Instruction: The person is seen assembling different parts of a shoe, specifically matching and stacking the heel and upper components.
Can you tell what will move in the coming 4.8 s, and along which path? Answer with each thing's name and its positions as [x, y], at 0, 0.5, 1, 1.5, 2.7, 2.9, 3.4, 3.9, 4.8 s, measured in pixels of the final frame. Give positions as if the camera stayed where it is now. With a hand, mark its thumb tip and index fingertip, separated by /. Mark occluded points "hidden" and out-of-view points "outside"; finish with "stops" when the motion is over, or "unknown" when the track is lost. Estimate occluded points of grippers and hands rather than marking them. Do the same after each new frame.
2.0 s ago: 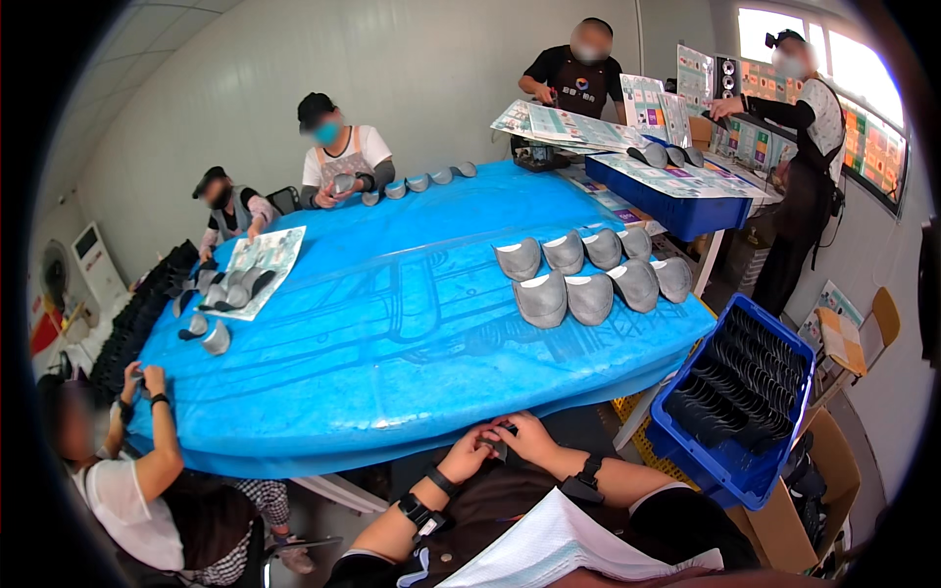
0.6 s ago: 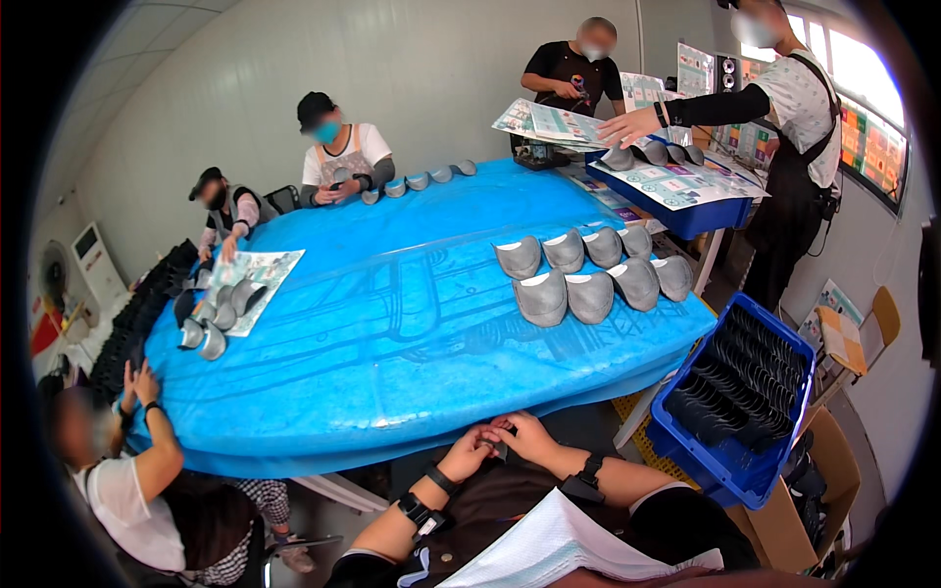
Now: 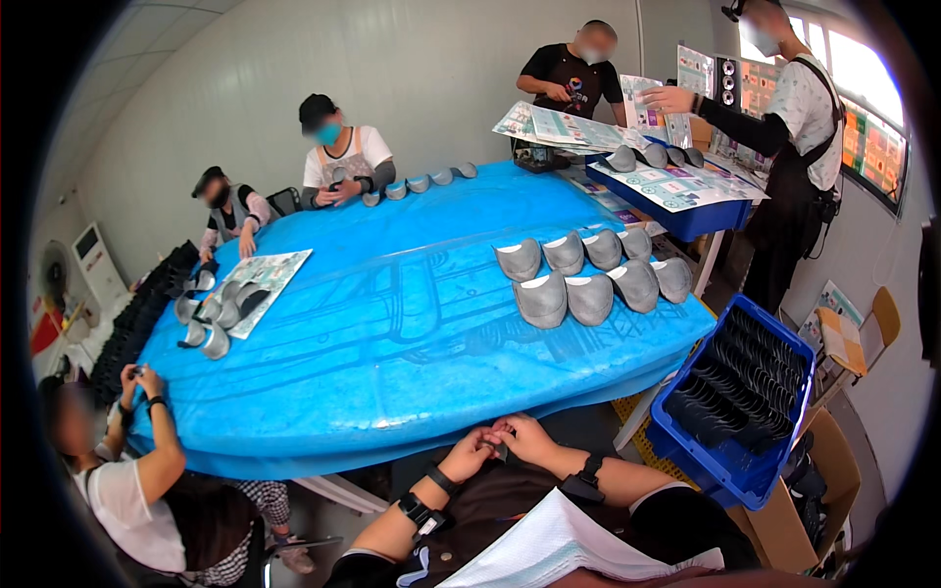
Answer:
small dark gray flat piece: [500, 450] [500, 450] [512, 440] stops
right hand: [498, 428]/[496, 423] [499, 428]/[496, 421] [507, 424]/[509, 419] [505, 423]/[507, 416] [507, 424]/[510, 417] [508, 423]/[512, 417] [512, 424]/[511, 418] [516, 422]/[514, 419] [506, 420]/[510, 409]

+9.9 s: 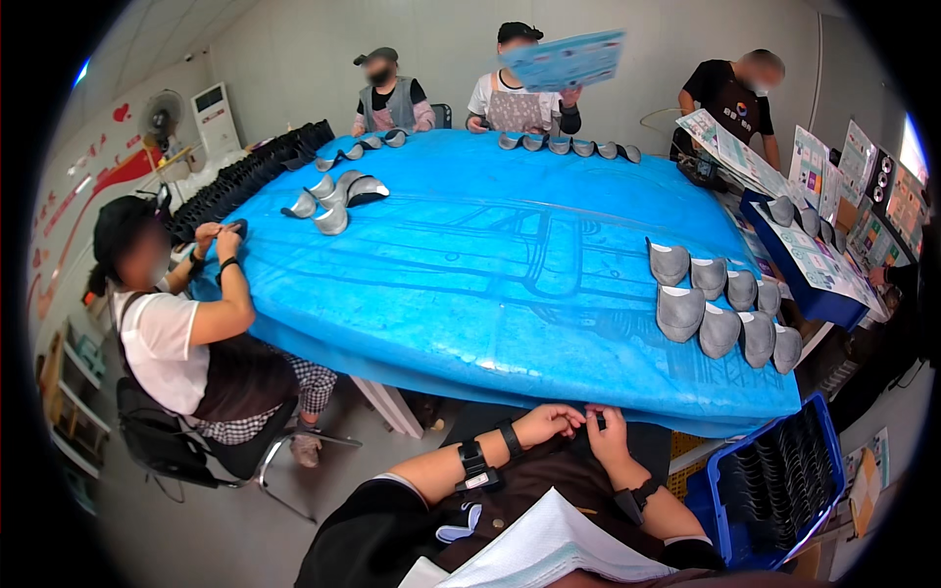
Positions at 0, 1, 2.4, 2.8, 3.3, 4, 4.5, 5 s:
left hand: [568, 419]/[580, 416] [572, 442]/[589, 407] [566, 442]/[587, 428] [566, 439]/[586, 428] [566, 440]/[585, 428] [566, 439]/[587, 426] [570, 437]/[584, 427] [567, 413]/[566, 419]
right hand: [588, 409]/[591, 402] [586, 408]/[589, 400] [578, 497]/[560, 485] outside outside outside [588, 522]/[570, 526] [585, 404]/[580, 402]

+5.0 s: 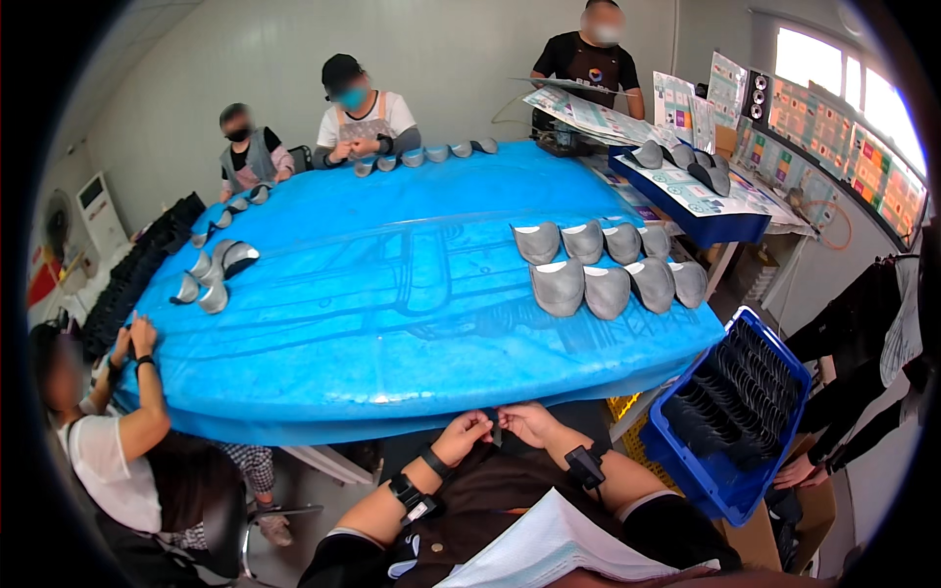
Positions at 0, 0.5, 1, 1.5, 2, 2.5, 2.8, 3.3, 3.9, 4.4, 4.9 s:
right hand: [502, 403]/[496, 402] [492, 413]/[485, 408] [494, 416]/[487, 411] [493, 412]/[487, 410] [492, 414]/[485, 410] [492, 414]/[485, 412] [504, 454]/[483, 448] outside/[475, 587] [521, 554]/[488, 556] [397, 531]/[383, 537] [451, 556]/[428, 561]

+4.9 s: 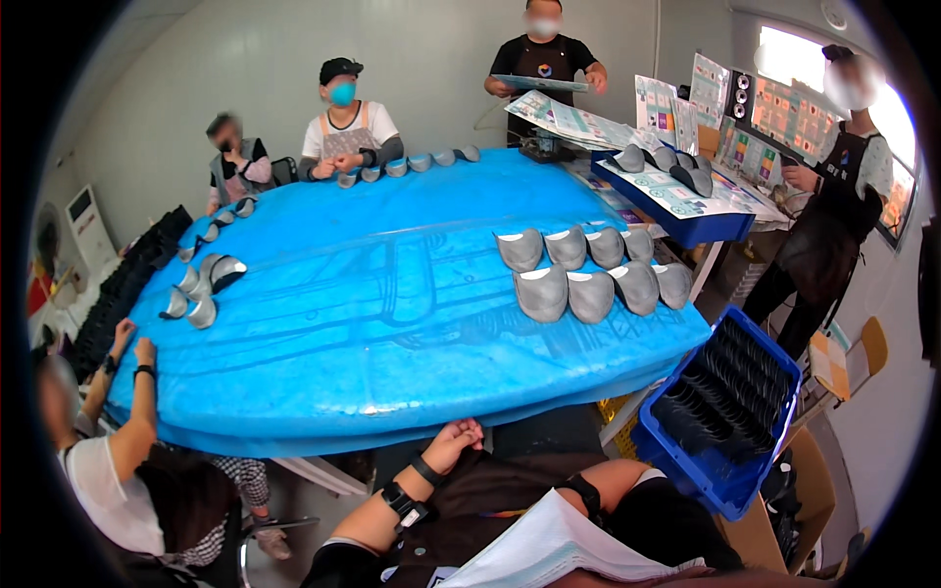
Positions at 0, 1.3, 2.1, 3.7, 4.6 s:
left hand: [473, 432]/[474, 426] [476, 432]/[480, 427] [474, 431]/[475, 424] [485, 429]/[488, 418] outside
right hand: [444, 561]/[422, 567] [502, 366]/[473, 339] [368, 530]/[299, 457] [404, 539]/[408, 541] [492, 443]/[490, 456]

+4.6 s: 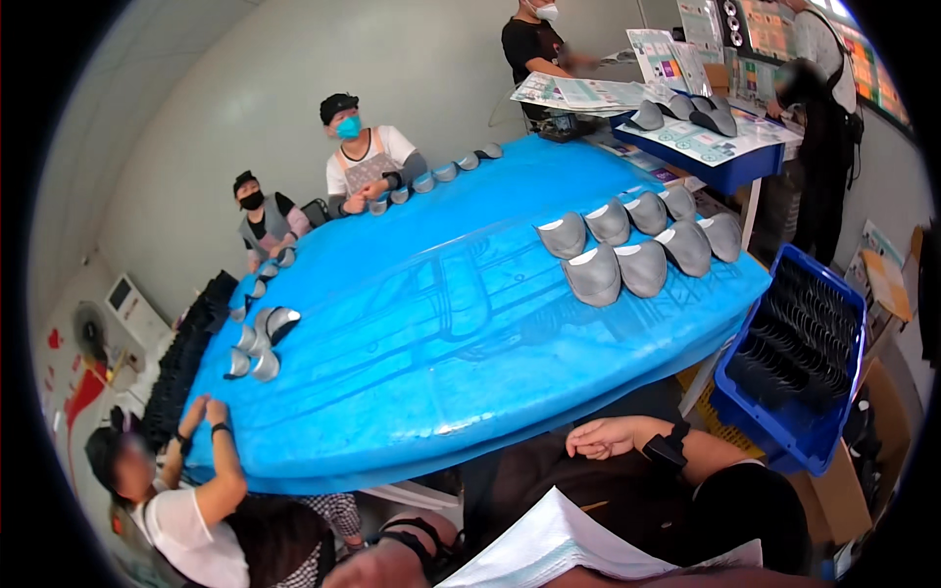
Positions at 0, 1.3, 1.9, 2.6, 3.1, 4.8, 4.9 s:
left hand: outside outside/[612, 581] [569, 433]/[579, 428] [565, 416]/[563, 409] stops
right hand: [573, 437]/[572, 450] [575, 441]/[572, 452] [573, 439]/[568, 447] [578, 418]/[567, 417] stops

